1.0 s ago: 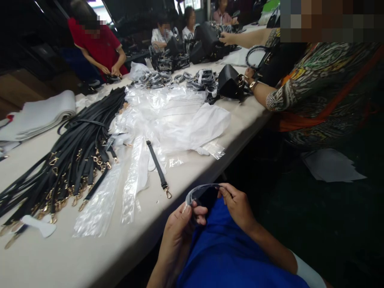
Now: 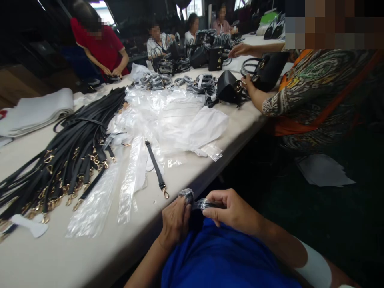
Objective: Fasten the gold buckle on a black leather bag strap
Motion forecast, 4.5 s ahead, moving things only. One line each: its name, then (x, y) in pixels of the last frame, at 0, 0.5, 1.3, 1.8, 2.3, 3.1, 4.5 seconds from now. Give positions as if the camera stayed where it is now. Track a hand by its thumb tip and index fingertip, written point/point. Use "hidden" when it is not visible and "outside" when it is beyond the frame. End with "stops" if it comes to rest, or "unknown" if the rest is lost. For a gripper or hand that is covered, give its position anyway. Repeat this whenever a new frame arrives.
black leather strap in clear plastic sleeve: (193, 202) (205, 213) (197, 190) (193, 191) (187, 194) (200, 192) (202, 189)
left hand: (187, 208)/(192, 199) (201, 222)/(212, 225) (193, 190)/(197, 182) unknown
right hand: (201, 213)/(206, 214) (205, 194)/(204, 204) (211, 208)/(216, 210) (212, 209)/(212, 207) (201, 204)/(192, 195) (206, 206)/(210, 201) (225, 205)/(218, 222)

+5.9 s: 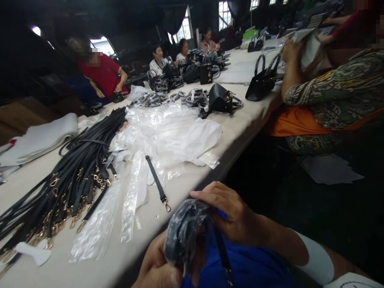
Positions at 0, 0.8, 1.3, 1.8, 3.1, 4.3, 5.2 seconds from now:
black leather strap in clear plastic sleeve: (186, 228) (182, 190) (197, 197) (213, 200) (200, 203) (217, 250) (189, 220)
left hand: (179, 267)/(197, 237) (184, 202)/(191, 196) (202, 212)/(201, 197) (212, 212)/(216, 199) (205, 204)/(203, 190) (212, 236)/(219, 251) (197, 239)/(196, 234)
right hand: (208, 211)/(192, 194) (201, 205)/(194, 203) (210, 195)/(200, 198) unknown

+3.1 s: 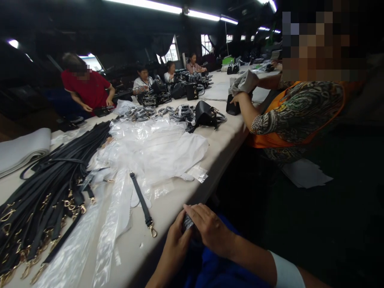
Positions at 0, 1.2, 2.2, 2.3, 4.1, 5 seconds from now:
black leather strap in clear plastic sleeve: (188, 222) (209, 277) (177, 245) (176, 241) hidden (215, 252)
white paper tie tag: hidden hidden (197, 178) (198, 177) hidden (203, 248)
left hand: (194, 223)/(192, 207) (203, 261)/(211, 278) (186, 267)/(185, 261) (185, 263)/(183, 257) unknown
right hand: (198, 222)/(183, 206) (215, 267)/(197, 256) (191, 167)/(192, 166) (197, 176)/(198, 174) unknown

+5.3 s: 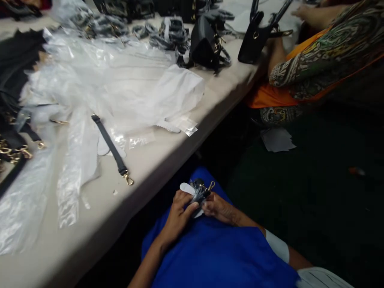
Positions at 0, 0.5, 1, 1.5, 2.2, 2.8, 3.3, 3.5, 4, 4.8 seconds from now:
black leather strap in clear plastic sleeve: (200, 192) (203, 186) (202, 184) (201, 189) (200, 189) (198, 190) (196, 193) (195, 193) (193, 196) (196, 201)
white paper tie tag: (191, 193) (198, 189) (196, 188) (195, 188) (202, 191) (198, 190) (197, 195) stops
left hand: (198, 204)/(200, 203) (204, 197)/(201, 198) (201, 196)/(200, 190) (201, 195)/(198, 193) (203, 196)/(203, 194) (199, 196)/(199, 189) (193, 193)/(194, 194) (192, 191)/(192, 194) (191, 191)/(192, 196) (194, 194)/(194, 197)
right hand: (206, 208)/(201, 205) (206, 190)/(207, 198) (207, 188)/(207, 199) (203, 191)/(208, 205) (207, 191)/(205, 195) (201, 192)/(200, 195) (199, 191)/(199, 194) (199, 190)/(198, 194) (192, 195)/(198, 199) (195, 195)/(197, 191)

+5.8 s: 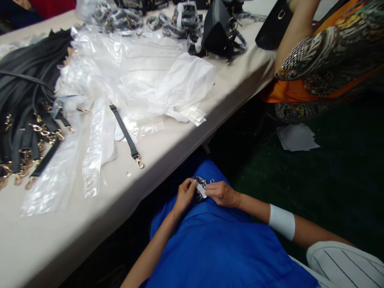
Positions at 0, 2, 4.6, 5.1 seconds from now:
black leather strap in clear plastic sleeve: (199, 189) hidden (185, 39) hidden

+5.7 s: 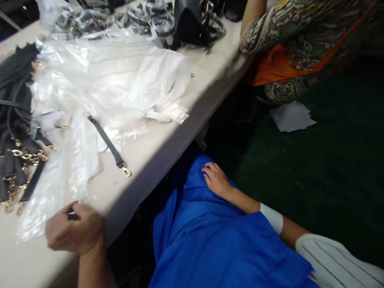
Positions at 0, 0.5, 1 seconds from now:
right hand: (206, 175)/(200, 172) (191, 194)/(188, 181) (191, 190)/(193, 189)

